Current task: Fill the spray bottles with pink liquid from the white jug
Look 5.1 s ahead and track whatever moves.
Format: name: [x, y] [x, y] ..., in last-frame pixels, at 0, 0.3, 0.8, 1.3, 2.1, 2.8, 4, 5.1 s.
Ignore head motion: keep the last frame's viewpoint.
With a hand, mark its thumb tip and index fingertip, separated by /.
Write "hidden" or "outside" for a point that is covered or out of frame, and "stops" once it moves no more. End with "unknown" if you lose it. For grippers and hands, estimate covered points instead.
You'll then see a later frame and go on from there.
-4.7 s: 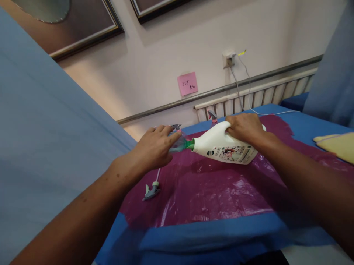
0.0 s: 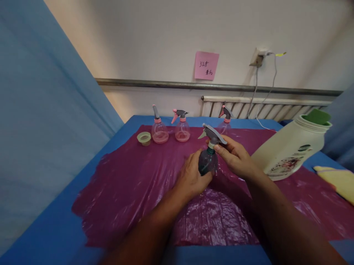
left hand: [210, 172]/[205, 151] [211, 172]/[205, 150] [212, 172]/[205, 150] [212, 171]/[206, 150] [212, 172]/[209, 145] stops
right hand: [212, 146]/[209, 142] [215, 144]/[212, 140] [213, 150]/[209, 147] [213, 152]/[207, 147] [205, 156]/[215, 148] [211, 154]/[212, 149] [215, 148]/[210, 150] [214, 150]/[209, 147]

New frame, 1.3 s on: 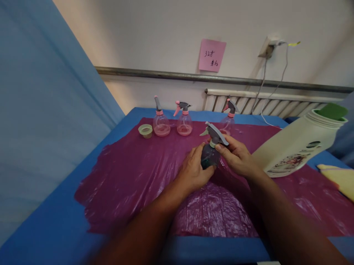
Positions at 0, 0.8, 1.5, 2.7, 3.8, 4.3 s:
left hand: [213, 166]/[208, 145] [213, 166]/[212, 139] [212, 165]/[213, 139] [212, 165]/[214, 140] [212, 165]/[213, 140] [213, 163]/[204, 135]
right hand: [215, 146]/[210, 141] [208, 150]/[218, 143] [214, 147]/[214, 144] [218, 142]/[212, 144] [216, 144]/[212, 141] [206, 151]/[213, 144]

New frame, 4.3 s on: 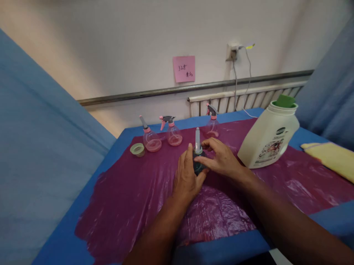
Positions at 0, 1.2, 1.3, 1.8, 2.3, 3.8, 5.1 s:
teal spray bottle: [199, 163] [194, 135] stops
gray and mint spray head: [198, 141] [197, 116] [197, 115] stops
clear pink spray bottle: [174, 136] [174, 136] [174, 136] [174, 136] [176, 139] hidden [207, 164]
gray and pink spray head: [168, 121] [168, 121] [168, 121] [168, 121] [170, 123] [200, 144] [202, 145]
left hand: [205, 168]/[190, 144] [200, 170]/[202, 167] [200, 170]/[201, 167] [202, 171]/[203, 169] [202, 172]/[202, 172] unknown
right hand: [196, 159]/[201, 150] [197, 124]/[199, 123] [196, 124]/[198, 123] [194, 124]/[194, 112] [171, 127]/[166, 122] [201, 157]/[199, 148] [200, 157]/[203, 149]

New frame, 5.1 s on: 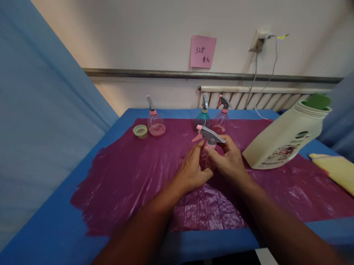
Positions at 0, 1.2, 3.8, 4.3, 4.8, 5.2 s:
white jug with green spout: [288, 135] [288, 135] [288, 135] [277, 138] [273, 137] [270, 136]
clear pink spray bottle: [208, 158] [211, 158] [204, 155] stops
gray and pink spray head: [210, 136] [224, 135] [133, 181] stops
left hand: [213, 166]/[207, 143] [214, 168]/[207, 142] [209, 166]/[200, 143] stops
right hand: [206, 148]/[209, 140] [217, 139]/[219, 131] [323, 139]/[333, 130] [290, 138]/[295, 134] unknown

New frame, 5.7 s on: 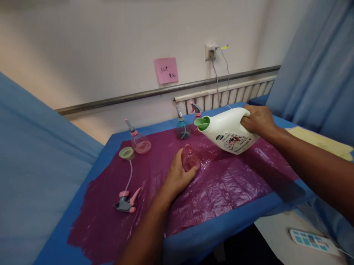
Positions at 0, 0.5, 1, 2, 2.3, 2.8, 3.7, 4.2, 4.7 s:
white jug with green spout: [229, 131] [223, 134] [225, 134] [222, 136] [220, 137] [218, 139] [218, 139] stops
clear pink spray bottle: [190, 158] [190, 159] [191, 160] [168, 159] [165, 159] [166, 156] stops
left hand: [195, 168]/[185, 148] [196, 168]/[185, 149] [198, 169]/[186, 150] [175, 168]/[162, 150] [168, 170]/[160, 148] [163, 169]/[163, 146] [160, 168]/[165, 145] stops
right hand: [240, 116]/[241, 117] [232, 119]/[233, 117] [233, 118]/[236, 116] [229, 120]/[232, 118] [227, 120]/[229, 119] [223, 122]/[225, 120] [220, 122]/[222, 121] [220, 124]/[221, 122] [218, 124]/[220, 122]

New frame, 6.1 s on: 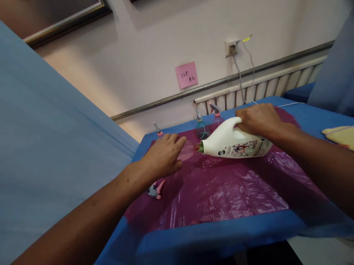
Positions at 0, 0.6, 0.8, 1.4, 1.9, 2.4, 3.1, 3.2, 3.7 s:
clear pink spray bottle: [187, 150] [187, 148] [187, 148] [188, 146] [189, 145] [190, 142] [195, 138] [197, 137] [200, 132]
left hand: [176, 160]/[185, 143] [177, 158]/[185, 141] [176, 157]/[187, 139] [176, 155]/[186, 138] [176, 151]/[186, 138] [176, 147]/[188, 136] [183, 139]/[195, 132] [185, 137]/[196, 131] [186, 134]/[198, 125]
right hand: [237, 122]/[240, 120] [235, 122]/[239, 120] [236, 122]/[239, 119] [237, 121]/[240, 120] [238, 120]/[240, 119] [237, 121]/[240, 119] [241, 119]/[242, 117] [242, 118]/[243, 117] [244, 118]/[245, 116]

